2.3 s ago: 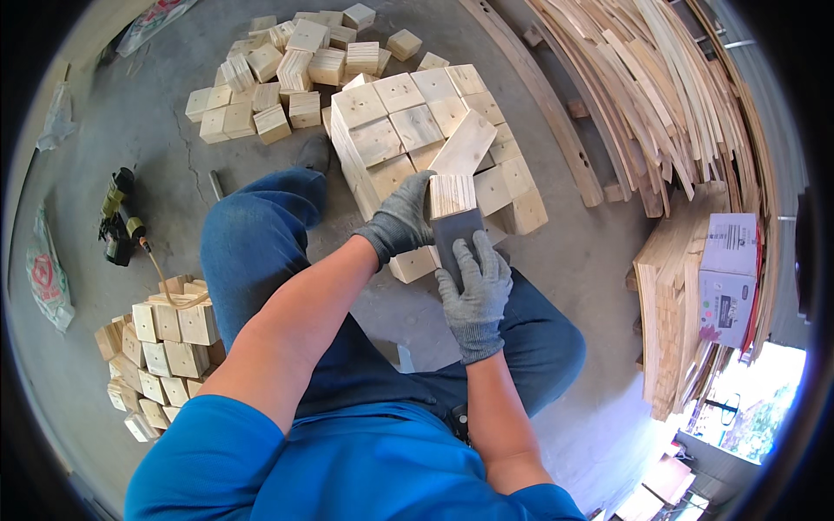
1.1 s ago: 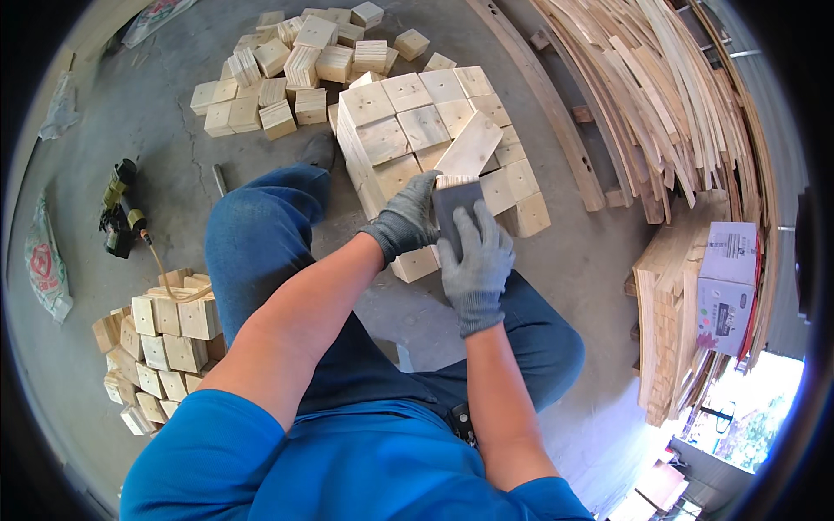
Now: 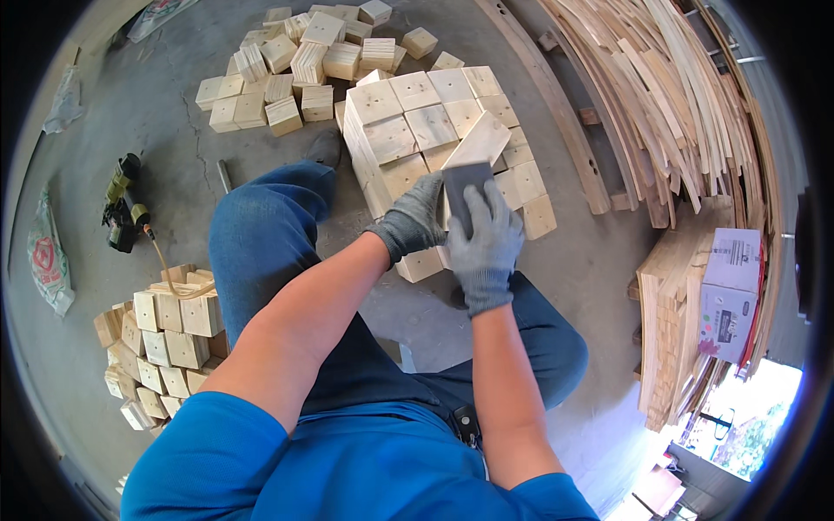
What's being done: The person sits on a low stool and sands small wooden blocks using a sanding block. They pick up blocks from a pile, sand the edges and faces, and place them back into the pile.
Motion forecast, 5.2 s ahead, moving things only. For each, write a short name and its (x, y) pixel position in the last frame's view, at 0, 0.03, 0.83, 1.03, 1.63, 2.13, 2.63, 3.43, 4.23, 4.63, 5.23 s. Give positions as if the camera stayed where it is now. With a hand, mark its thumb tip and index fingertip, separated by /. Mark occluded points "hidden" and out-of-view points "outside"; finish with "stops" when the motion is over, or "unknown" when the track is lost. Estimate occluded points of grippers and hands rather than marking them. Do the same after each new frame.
small wooden block: (446, 204) (448, 206) (450, 204) (450, 204) (466, 198) (460, 203) (466, 199) (463, 204) (465, 203) (465, 195) (456, 204)
dark gray sanding block: (469, 198) (471, 189) (473, 237) (475, 184) (485, 236) (493, 169) (491, 236) (498, 177) (497, 164) (484, 228) (478, 163)
right hand: (456, 223)/(472, 191) (458, 212)/(473, 181) (458, 267)/(475, 234) (461, 207)/(478, 176) (464, 261)/(487, 230) (479, 188)/(497, 161) (471, 260)/(494, 229) (481, 194)/(501, 167) (482, 182)/(501, 156) (463, 251)/(485, 221) (462, 181)/(480, 152)

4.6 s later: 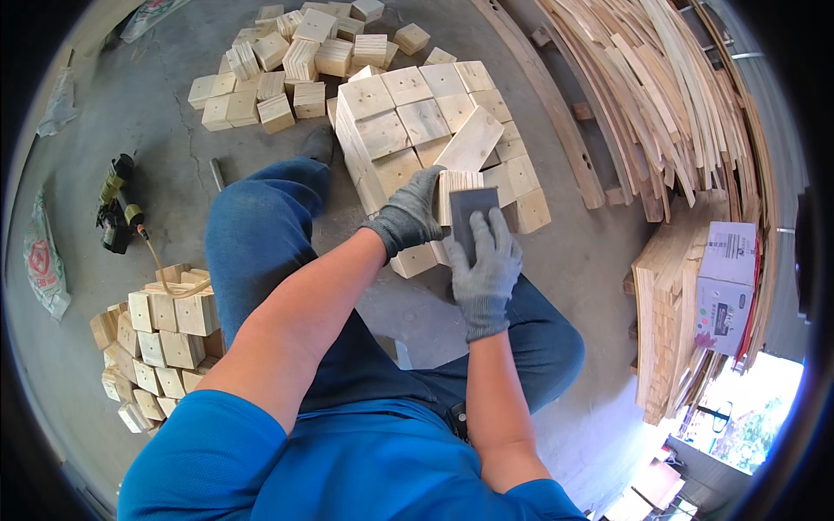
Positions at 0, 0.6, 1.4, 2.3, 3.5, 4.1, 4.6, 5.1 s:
small wooden block: (456, 190) (447, 199) (456, 196) (459, 197) (442, 177) (448, 184) (442, 195) (438, 192)
dark gray sanding block: (476, 223) (468, 157) (485, 215) (583, 240) (599, 236) (597, 238) (590, 240) (568, 238)
left hand: (451, 228)/(444, 171) (453, 227)/(444, 170) (451, 227)/(443, 171) (449, 233)/(437, 160) (423, 206)/(442, 144) (426, 213)/(446, 179) (423, 227)/(440, 168) (440, 202)/(427, 166)
right hand: (455, 246)/(477, 215) (453, 176)/(470, 147) (467, 236)/(487, 209) (584, 242)/(596, 231) (615, 249)/(603, 234) (610, 247)/(600, 236) (603, 246)/(592, 236) (573, 241)/(576, 230)

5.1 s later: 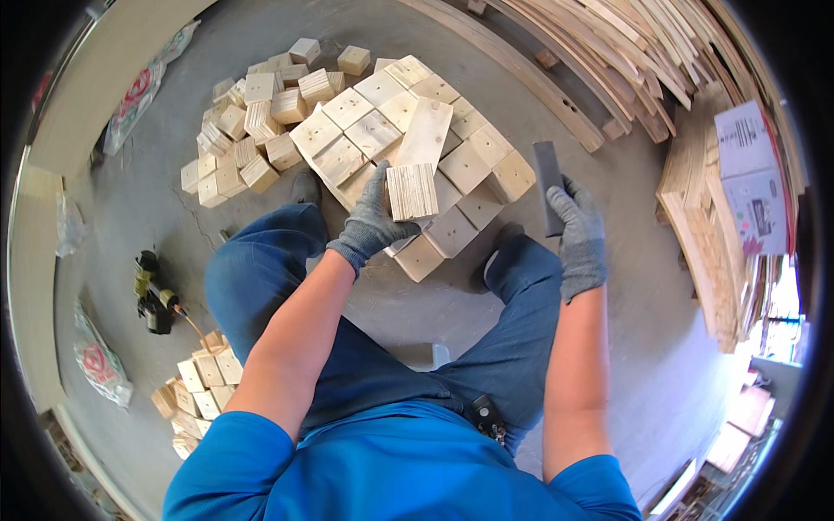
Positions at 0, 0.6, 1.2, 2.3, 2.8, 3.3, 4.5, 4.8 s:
small wooden block: (412, 191) (418, 186) (418, 188) (416, 194) (427, 182) (411, 192) (411, 193) (426, 182)
dark gray sanding block: (550, 188) (441, 213) (431, 145) (418, 147) (433, 227) (412, 148) (423, 173) (433, 225)
left hand: (410, 201)/(398, 171) (425, 224)/(397, 168) (429, 219)/(400, 165) (434, 219)/(404, 168) (431, 210)/(409, 168) (431, 215)/(403, 166) (427, 220)/(402, 170) (432, 210)/(409, 168)
right hand: (553, 189)/(558, 176) (432, 243)/(442, 205) (425, 166)/(431, 135) (410, 171)/(415, 137) (428, 260)/(427, 223) (408, 171)/(413, 138) (413, 198)/(421, 164) (427, 258)/(431, 222)

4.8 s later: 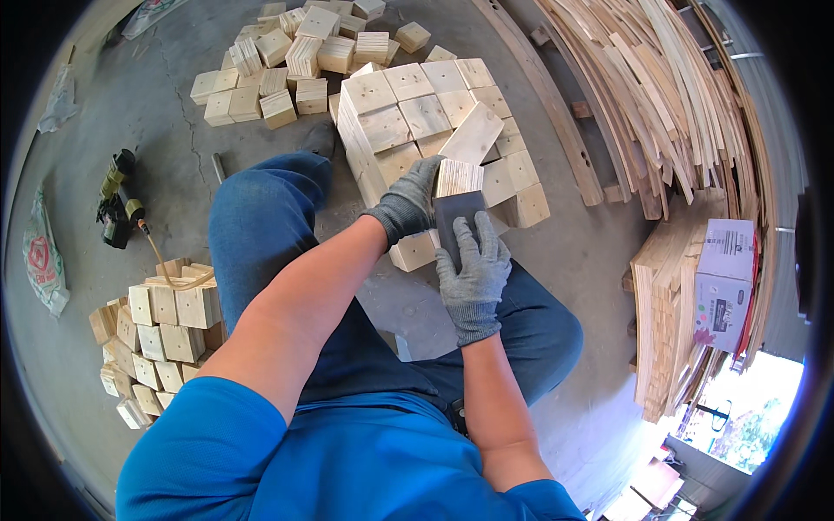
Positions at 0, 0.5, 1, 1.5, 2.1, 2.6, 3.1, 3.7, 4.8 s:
small wooden block: (459, 182) (453, 187) (460, 183) (455, 188) (460, 181) (447, 187) (443, 187) stops
dark gray sanding block: (461, 227) (485, 151) (475, 224) (489, 154) (470, 221) (475, 157) (471, 194) (469, 164) (464, 175)
right hand: (444, 255)/(461, 223) (471, 169)/(488, 142) (456, 248)/(475, 217) (475, 173)/(493, 145) (452, 245)/(471, 214) (461, 178)/(477, 149) (453, 218)/(473, 187) (455, 188)/(471, 157) (449, 200)/(465, 169)

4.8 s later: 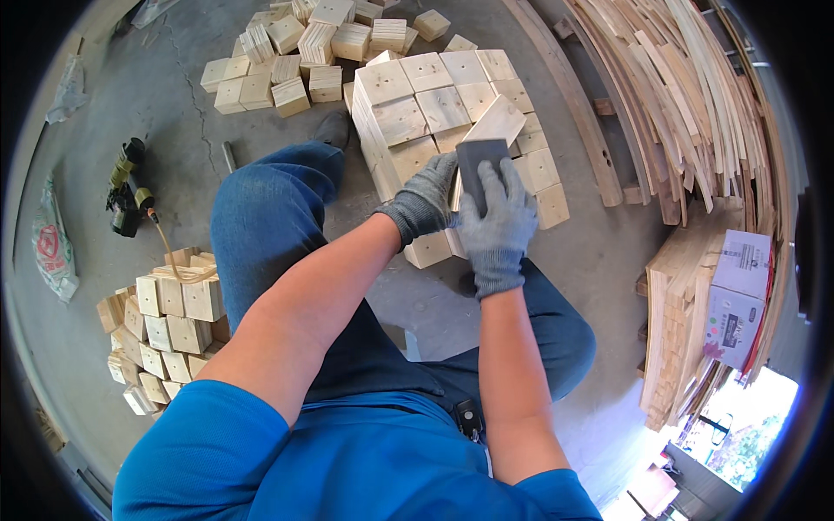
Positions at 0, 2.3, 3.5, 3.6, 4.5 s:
dark gray sanding block: (483, 173) (490, 160) (512, 156) (512, 158) (513, 174)
right hand: (467, 199)/(485, 168) (474, 181)/(492, 153) (495, 175)/(514, 148) (494, 176)/(514, 149) (495, 195)/(516, 166)

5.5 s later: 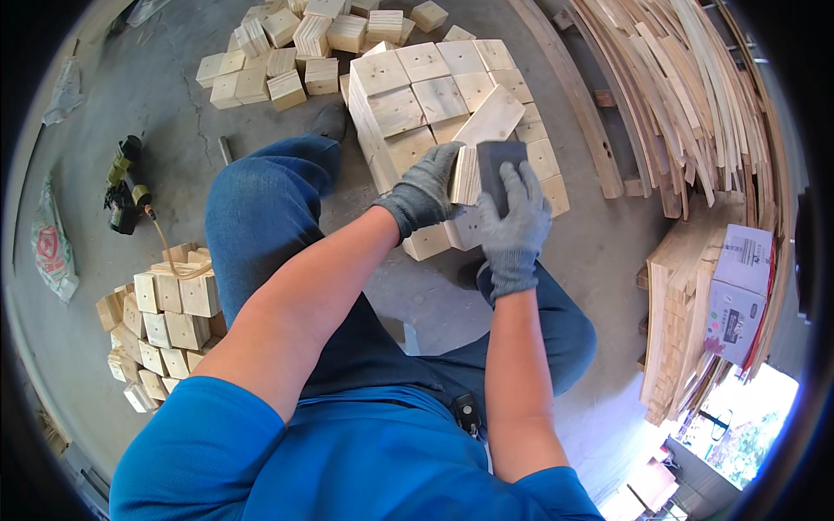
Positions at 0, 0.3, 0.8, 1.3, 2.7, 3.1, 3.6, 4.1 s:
dark gray sanding block: (503, 176) (509, 151) (483, 217) (494, 137) (643, 233) (628, 225) (627, 225) (620, 228)
left hand: (467, 207)/(461, 148) (467, 208)/(461, 147) (470, 205)/(463, 146) (464, 207)/(461, 146) (448, 206)/(479, 133) (454, 199)/(487, 136) (450, 184)/(498, 139) (445, 210)/(480, 205)
right hand: (485, 198)/(506, 168) (492, 172)/(511, 144) (463, 250)/(483, 216) (481, 161)/(497, 131) (658, 253)/(643, 226) (643, 240)/(628, 221) (639, 236)/(630, 222) (631, 236)/(621, 220)

